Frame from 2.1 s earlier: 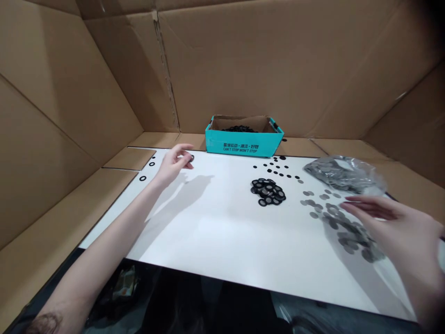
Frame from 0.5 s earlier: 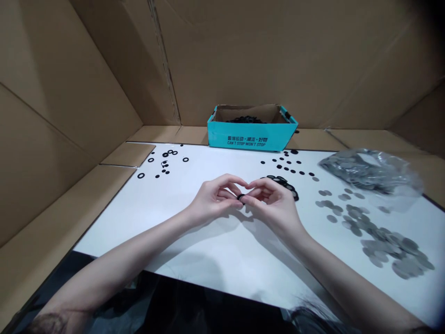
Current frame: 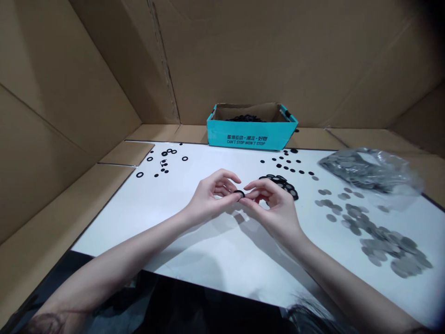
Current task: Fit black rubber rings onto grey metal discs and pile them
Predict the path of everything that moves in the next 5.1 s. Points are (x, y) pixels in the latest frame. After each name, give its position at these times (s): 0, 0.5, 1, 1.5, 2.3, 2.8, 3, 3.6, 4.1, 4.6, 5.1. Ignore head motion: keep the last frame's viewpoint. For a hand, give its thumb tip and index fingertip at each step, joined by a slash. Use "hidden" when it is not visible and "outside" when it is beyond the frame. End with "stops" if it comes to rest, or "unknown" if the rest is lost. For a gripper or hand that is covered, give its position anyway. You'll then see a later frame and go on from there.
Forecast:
black rubber ring: (238, 194) (239, 196) (241, 199) (239, 201) (236, 201) (238, 198) (239, 197) (240, 200) (236, 203) (237, 202) (238, 198)
grey metal disc: (239, 196) (240, 197) (241, 200) (239, 202) (236, 202) (238, 199) (239, 198) (240, 201) (236, 204) (237, 203) (238, 198)
left hand: (244, 196)/(239, 184) (245, 191)/(236, 178) (243, 201)/(238, 186) (243, 204)/(239, 190) (240, 205)/(245, 192) (242, 200)/(244, 188) (243, 199)/(240, 185) (247, 200)/(240, 185) (241, 208)/(245, 196) (243, 209)/(244, 192) (242, 201)/(243, 187)
right hand: (240, 197)/(247, 192) (240, 198)/(249, 189) (242, 202)/(259, 191) (242, 202)/(259, 193) (240, 204)/(252, 194) (241, 198)/(255, 189) (242, 199)/(258, 191) (241, 199)/(263, 194) (239, 204)/(253, 196) (242, 199)/(263, 199) (242, 198)/(254, 196)

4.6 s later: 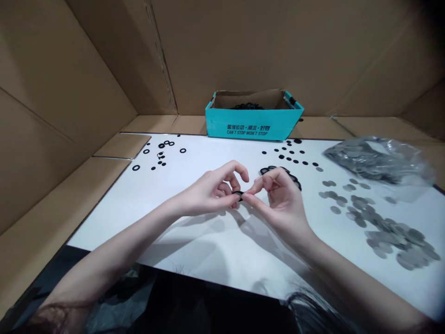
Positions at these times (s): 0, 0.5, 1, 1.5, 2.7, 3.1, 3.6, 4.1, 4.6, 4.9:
black rubber ring: (237, 195) (238, 190) (237, 194) (235, 194) (240, 192) (243, 190) (245, 190) (240, 189) (245, 190) (248, 194)
grey metal disc: (237, 196) (238, 191) (237, 194) (235, 195) (240, 193) (243, 190) (246, 190) (240, 190) (245, 191) (248, 194)
left hand: (243, 202)/(244, 184) (242, 194)/(243, 179) (241, 199)/(245, 185) (239, 202)/(247, 184) (245, 200)/(246, 177) (250, 197)/(248, 178) (249, 199)/(260, 177) (241, 193)/(245, 173) (248, 198)/(247, 175) (254, 210)/(260, 180)
right hand: (242, 191)/(265, 191) (241, 191)/(255, 188) (243, 193)/(253, 189) (242, 194)/(256, 192) (244, 188)/(261, 186) (246, 188)/(260, 186) (249, 188)/(260, 185) (242, 190)/(261, 189) (245, 189)/(262, 187) (246, 190)/(257, 188)

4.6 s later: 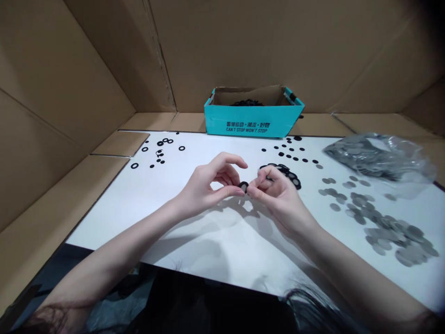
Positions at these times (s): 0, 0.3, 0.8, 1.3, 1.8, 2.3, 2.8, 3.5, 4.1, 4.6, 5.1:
black rubber ring: (244, 187) (247, 191) (244, 194) (257, 181) hidden hidden hidden hidden hidden hidden hidden
grey metal disc: (244, 188) (247, 191) (244, 194) (257, 181) hidden hidden hidden hidden hidden hidden hidden
black rubber ring: (160, 144) (160, 144) (160, 144) (160, 144) (160, 144) (160, 144) (158, 143) (163, 135) (196, 152) (236, 182) (238, 186)
grey metal disc: hidden hidden hidden hidden hidden hidden hidden (333, 193) (353, 187) (247, 182) (241, 187)
left hand: (247, 195)/(246, 172) (253, 207)/(260, 177) (248, 203)/(260, 190) (236, 188)/(239, 167) (174, 146)/(173, 140) (150, 152)/(150, 145) (162, 147)/(164, 142) (169, 140)/(172, 133) (201, 156)/(203, 149) (236, 186)/(241, 172) (242, 195)/(244, 174)
right hand: (244, 186)/(262, 184) (245, 187)/(256, 185) (249, 191)/(254, 184) (253, 187)/(265, 174) (296, 166)/(293, 161) (361, 182)/(365, 166) (361, 195)/(362, 189) (338, 196)/(337, 192) (351, 187)/(353, 190) (251, 180)/(254, 173) (240, 183)/(244, 176)

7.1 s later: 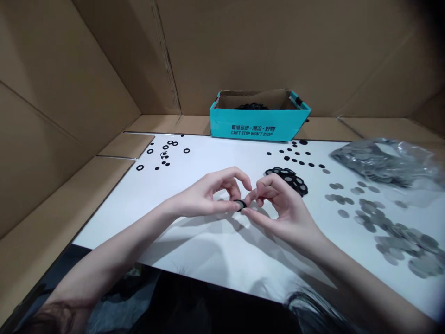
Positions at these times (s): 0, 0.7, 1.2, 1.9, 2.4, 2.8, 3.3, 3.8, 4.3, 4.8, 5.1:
black rubber ring: (239, 205) (242, 198) (238, 203) (237, 204) (240, 200) (240, 201) (238, 202) (243, 199) stops
grey metal disc: (238, 206) (242, 200) (238, 205) (237, 206) (240, 202) (240, 202) (238, 203) (243, 201) stops
left hand: (243, 211)/(247, 194) (244, 202)/(250, 189) (239, 205)/(250, 194) (237, 208)/(251, 193) (242, 205)/(250, 193) (242, 206)/(252, 193) (239, 207)/(250, 196) (244, 205)/(255, 192) (254, 210)/(267, 187) (258, 215)/(264, 180) (252, 212)/(266, 183)
right hand: (244, 207)/(259, 199) (246, 201)/(260, 196) (244, 203)/(264, 202) (244, 203)/(263, 204) (248, 201)/(271, 204) (245, 202)/(264, 203) (247, 201)/(264, 203) (247, 200)/(269, 199) (250, 199)/(262, 194) stops

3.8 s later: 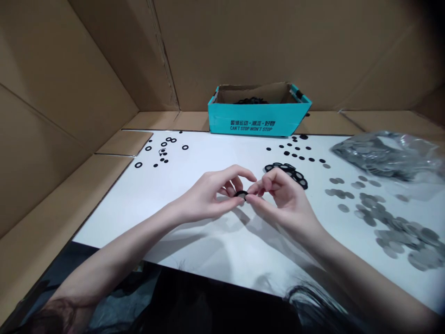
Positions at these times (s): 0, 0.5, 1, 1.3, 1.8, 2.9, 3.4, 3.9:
black rubber ring: (242, 195) (247, 197) (245, 195) (244, 196) (282, 170) hidden hidden hidden
grey metal disc: (242, 197) (247, 197) (245, 196) (244, 196) (282, 170) hidden hidden hidden
black rubber ring: (138, 164) (138, 164) (138, 164) (138, 164) (138, 164) (138, 162) (145, 152) (161, 154)
left hand: (243, 201)/(254, 187) (253, 206)/(266, 182) (256, 211)/(263, 175) (251, 207)/(264, 178) (242, 196)/(247, 155) (143, 166)/(140, 161) (148, 160)/(147, 154) (163, 157)/(165, 152)
right hand: (245, 196)/(268, 195) (248, 194)/(261, 189) (249, 191)/(264, 191) (247, 193)/(261, 191) (279, 177)/(285, 167) (365, 182)/(364, 183) (337, 192)/(331, 186) (335, 191)/(335, 186)

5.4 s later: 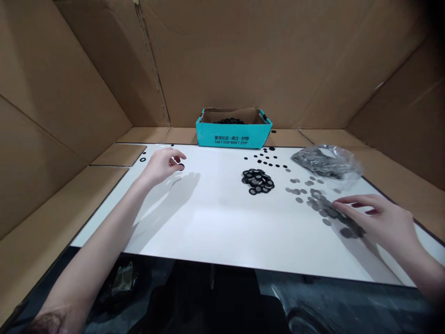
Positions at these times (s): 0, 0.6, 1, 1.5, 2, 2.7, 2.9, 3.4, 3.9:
black rubber ring: (180, 167) (215, 172) (223, 178) (222, 178) (223, 183) stops
grey metal disc: (333, 204) (254, 181) (228, 185) (224, 181) (225, 188) (224, 193) (225, 188) (224, 190) (224, 192)
left hand: (184, 166)/(184, 162) (216, 176)/(219, 167) (226, 184)/(224, 174) (226, 183)/(222, 172) (226, 193)/(227, 178) (224, 196)/(231, 183) (228, 189)/(232, 178) (229, 190)/(231, 180) (226, 196)/(232, 185)
right hand: (336, 203)/(338, 206) (254, 179)/(254, 180) (229, 182)/(228, 179) (226, 179)/(226, 177) (225, 189)/(233, 182) (226, 191)/(233, 185) (228, 190)/(235, 184) (229, 190)/(238, 189) (228, 189)/(243, 189)

